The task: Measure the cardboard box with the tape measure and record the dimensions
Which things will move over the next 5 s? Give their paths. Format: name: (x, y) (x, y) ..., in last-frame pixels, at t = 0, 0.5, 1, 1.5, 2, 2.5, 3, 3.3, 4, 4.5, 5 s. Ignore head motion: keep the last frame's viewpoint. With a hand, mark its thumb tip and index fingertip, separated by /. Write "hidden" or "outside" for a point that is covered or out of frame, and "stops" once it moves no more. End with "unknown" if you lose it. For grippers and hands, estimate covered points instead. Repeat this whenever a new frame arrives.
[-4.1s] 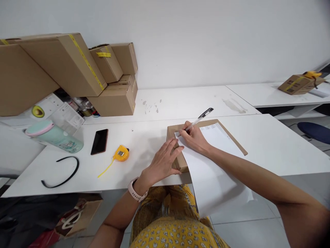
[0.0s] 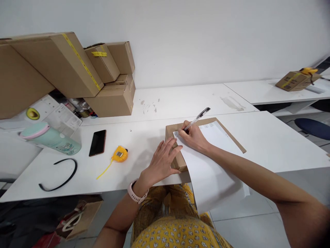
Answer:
black and clear pen: (195, 120) (196, 120) (196, 119) (198, 119) (196, 119) (203, 118) (296, 191) hidden (275, 162) (253, 164) (253, 164)
white sheet of paper: (211, 165) (211, 165) (211, 165) (211, 165) (211, 165) (211, 165) (213, 163) (240, 165) (259, 163) (256, 165) (256, 165)
left hand: (180, 173)/(182, 148) (180, 173)/(182, 148) (180, 172)/(183, 148) (180, 173)/(182, 148) (180, 172)/(183, 148) (180, 172)/(182, 148) (182, 169)/(183, 148) (182, 169)/(180, 141) (177, 167)/(180, 144) (176, 167)/(178, 143) (130, 158)/(119, 148)
right hand: (180, 131)/(184, 133) (180, 132)/(184, 133) (181, 130)/(185, 132) (181, 130)/(185, 131) (181, 130)/(185, 131) (184, 126)/(189, 128) (246, 159)/(253, 164) (267, 160)/(289, 170) (253, 155)/(257, 158) (246, 154)/(245, 142) (265, 162)/(262, 154)

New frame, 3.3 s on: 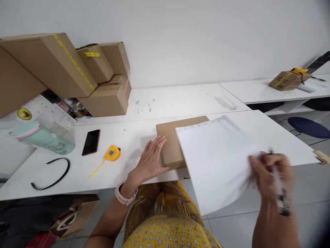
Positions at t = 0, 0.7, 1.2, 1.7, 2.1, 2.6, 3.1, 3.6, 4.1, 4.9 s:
black and clear pen: hidden (254, 157) (234, 160) stops
white sheet of paper: (217, 160) (243, 159) (240, 161) stops
yellow tape measure: (113, 153) (113, 153) (113, 153) (115, 152) (120, 153) (172, 169) (136, 140) (139, 141) (141, 137) (140, 137)
left hand: (170, 166)/(167, 139) (165, 164)/(167, 142) (164, 165)/(166, 141) (123, 156)/(111, 147) (123, 149)/(121, 144) (172, 165)/(174, 157) (138, 134)/(142, 132) (144, 134)/(148, 135) (146, 132)/(151, 133) (145, 132)/(150, 133)
right hand: (248, 156)/(267, 165) (242, 152)/(245, 155) (235, 152)/(235, 140) (249, 159)/(248, 151) (247, 163)/(247, 157) (185, 160)/(186, 174) (232, 124)/(236, 133) (212, 129)/(214, 137) (210, 132)/(206, 140) (209, 133)/(212, 142)

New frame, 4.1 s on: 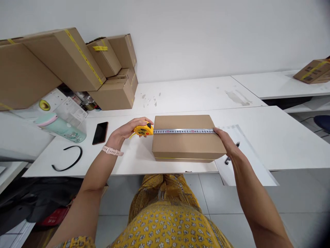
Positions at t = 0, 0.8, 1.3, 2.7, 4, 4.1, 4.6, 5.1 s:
flat brown cardboard box: (187, 137) (187, 137) (187, 137) (186, 138) (186, 133) (186, 133) (185, 133) (180, 140)
yellow tape measure: (144, 130) (143, 129) (165, 189) (148, 172) (176, 194) (174, 193) (172, 190) (156, 187)
left hand: (148, 124)/(153, 126) (148, 124)/(153, 125) (174, 192)/(183, 167) (149, 171)/(150, 158) (182, 204)/(184, 182) (179, 203)/(183, 181) (176, 202)/(182, 181) (155, 205)/(166, 173)
right hand: (214, 127)/(210, 135) (213, 128)/(216, 137) (207, 104)/(206, 111) (224, 150)/(219, 137) (208, 119)/(196, 109) (208, 120)/(194, 110) (206, 119)/(192, 111) (188, 153)/(189, 140)

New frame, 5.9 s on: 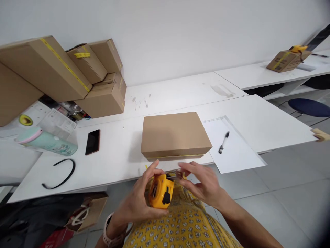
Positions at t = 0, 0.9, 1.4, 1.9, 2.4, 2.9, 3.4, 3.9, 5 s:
black and clear pen: (224, 142) (240, 132) (252, 134) (267, 138) (229, 144) (186, 117) (181, 112) (178, 114) (178, 113)
white sheet of paper: (233, 145) (233, 145) (229, 138) (223, 140) (196, 151) (191, 142) (194, 154) stops
flat brown cardboard box: (174, 136) (174, 136) (174, 136) (174, 136) (179, 140) (185, 138) (183, 135) stops
yellow tape measure: (161, 192) (127, 155) (124, 157) stops
left hand: (165, 209)/(156, 162) (131, 156)/(124, 148) (148, 148)/(146, 136) (163, 152)/(162, 138) (190, 164)/(185, 138) (185, 159)/(184, 138) (165, 157)/(170, 139) (167, 154)/(171, 138) (166, 154)/(171, 138)
right hand: (182, 180)/(179, 170) (237, 136)/(236, 131) (246, 133)/(249, 133) (233, 130)/(245, 135) (220, 141)/(226, 144) (167, 113)/(170, 117) (164, 120)/(171, 122) stops

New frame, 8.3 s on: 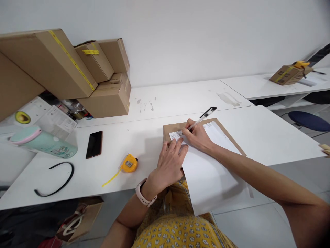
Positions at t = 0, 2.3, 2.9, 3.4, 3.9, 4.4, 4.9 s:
black and clear pen: (200, 120) hidden (252, 163) stops
white sheet of paper: (210, 166) hidden (252, 163) stops
yellow tape measure: (129, 164) (134, 163) (185, 188) (236, 220) (165, 161) (161, 146) (160, 145)
left hand: (182, 164)/(186, 146) (137, 164)/(128, 155) (165, 185)/(166, 168) (230, 235)/(215, 187) (153, 153)/(154, 148) (158, 139)/(159, 139) (160, 138)/(163, 140)

